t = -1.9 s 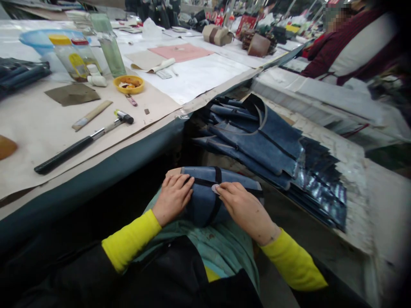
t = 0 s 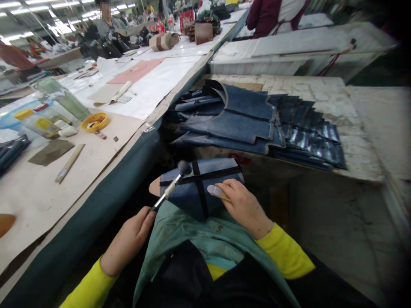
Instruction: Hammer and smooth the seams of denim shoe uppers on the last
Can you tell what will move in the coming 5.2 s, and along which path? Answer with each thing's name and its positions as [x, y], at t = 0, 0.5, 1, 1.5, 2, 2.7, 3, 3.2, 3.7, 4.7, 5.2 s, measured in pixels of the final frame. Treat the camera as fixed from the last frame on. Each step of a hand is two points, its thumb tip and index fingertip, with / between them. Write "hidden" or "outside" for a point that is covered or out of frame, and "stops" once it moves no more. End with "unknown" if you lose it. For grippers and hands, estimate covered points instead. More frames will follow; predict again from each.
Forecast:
black-handled mallet: [166, 194] [168, 197] [165, 187] [178, 201] [178, 195] [190, 187] [198, 187] [198, 182] [198, 180] [207, 184] [214, 187]
blue denim shoe upper on last: [198, 186] [199, 185] [198, 182] [197, 183] [199, 182] [201, 184] [204, 183] stops
left hand: [155, 213]/[155, 218] [156, 216]/[156, 223] [159, 211]/[163, 217] [167, 214]/[166, 221] [167, 211]/[165, 220] [179, 200]/[176, 208] [185, 199]/[181, 207] [187, 196]/[181, 205] [186, 196]/[182, 205] [194, 199]/[190, 206] [203, 197]/[198, 204]

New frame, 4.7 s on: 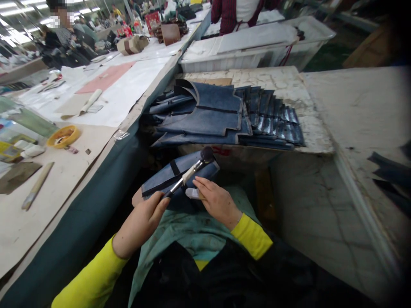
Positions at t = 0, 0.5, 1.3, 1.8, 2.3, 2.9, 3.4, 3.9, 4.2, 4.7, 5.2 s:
black-handled mallet: [179, 183] [188, 185] [143, 203] [141, 213] [117, 199] [128, 194] [109, 191] [119, 189] [125, 187] [121, 202] [127, 219]
blue denim shoe upper on last: [179, 178] [179, 181] [178, 182] [178, 183] [180, 186] [180, 184] [162, 185] [172, 192] [178, 190] [185, 188] [182, 190]
small white-tipped smoothing tool: [194, 194] [195, 196] [196, 197] [195, 196] [218, 166] [219, 159] [196, 157] [213, 173] [221, 176] [226, 176] [223, 177]
left hand: [169, 201]/[167, 208] [179, 197]/[176, 204] [134, 227]/[137, 233] [130, 235]/[132, 244] [130, 212]/[130, 210] [139, 200]/[139, 205] [122, 199]/[122, 205] [130, 197]/[129, 202] [134, 191]/[135, 197] [123, 216]/[129, 216] [117, 244]/[124, 243]
right hand: [203, 196]/[193, 183] [204, 194]/[194, 183] [204, 193]/[193, 183] [204, 193]/[193, 183] [215, 168]/[213, 160] [210, 163]/[213, 166] [188, 163]/[189, 155] [204, 176]/[205, 171] [210, 181]/[214, 179] [213, 180]/[220, 166] [213, 181]/[216, 166]

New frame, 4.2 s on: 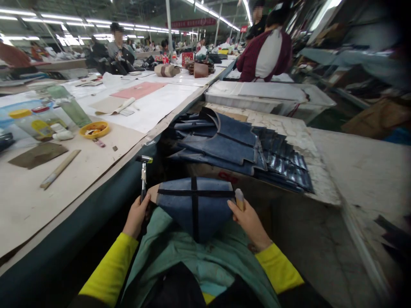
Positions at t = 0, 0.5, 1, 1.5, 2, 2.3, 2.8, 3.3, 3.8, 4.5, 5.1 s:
black-handled mallet: [144, 188] [138, 202] [141, 221] [139, 210] [148, 221] [166, 215] [174, 206] [186, 204] [199, 211] [189, 209] [69, 182]
small white-tipped smoothing tool: [240, 200] [244, 201] [241, 202] [241, 200] [238, 202] [238, 201] [240, 203] [238, 204] [240, 208] [240, 209] [244, 202]
left hand: [152, 194]/[149, 201] [139, 218]/[140, 219] [130, 246]/[132, 247] [131, 237]/[135, 234] [138, 241]/[140, 244] [155, 233]/[157, 233] [165, 226]/[167, 226] [182, 224]/[183, 221] [191, 225]/[188, 229] [183, 222]/[181, 225] [65, 196]/[58, 196]
right hand: [229, 203]/[231, 202] [231, 202]/[237, 190] [231, 203]/[234, 190] [232, 203]/[236, 190] [232, 202]/[234, 190] [232, 202]/[234, 193] [233, 204]/[233, 194] [234, 207]/[234, 195] [234, 207]/[234, 195] [235, 208]/[234, 195] [241, 203]/[236, 193]

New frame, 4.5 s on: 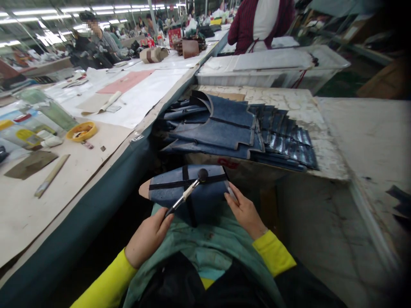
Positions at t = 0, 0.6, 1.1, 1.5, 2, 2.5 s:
black-handled mallet: [180, 200] [60, 188] [56, 197] stops
small white-tipped smoothing tool: [232, 195] [234, 188] [204, 194] [199, 196] [219, 194] [198, 194]
left hand: [172, 215]/[172, 217] [54, 202]/[50, 203] [170, 192]/[174, 183] [188, 191]/[189, 179] [181, 189]/[185, 179] [181, 189]/[184, 180]
right hand: [227, 194]/[226, 181] [231, 189]/[227, 179] [208, 193]/[200, 183] [204, 195]/[196, 183] [222, 191]/[214, 181] [203, 192]/[195, 180]

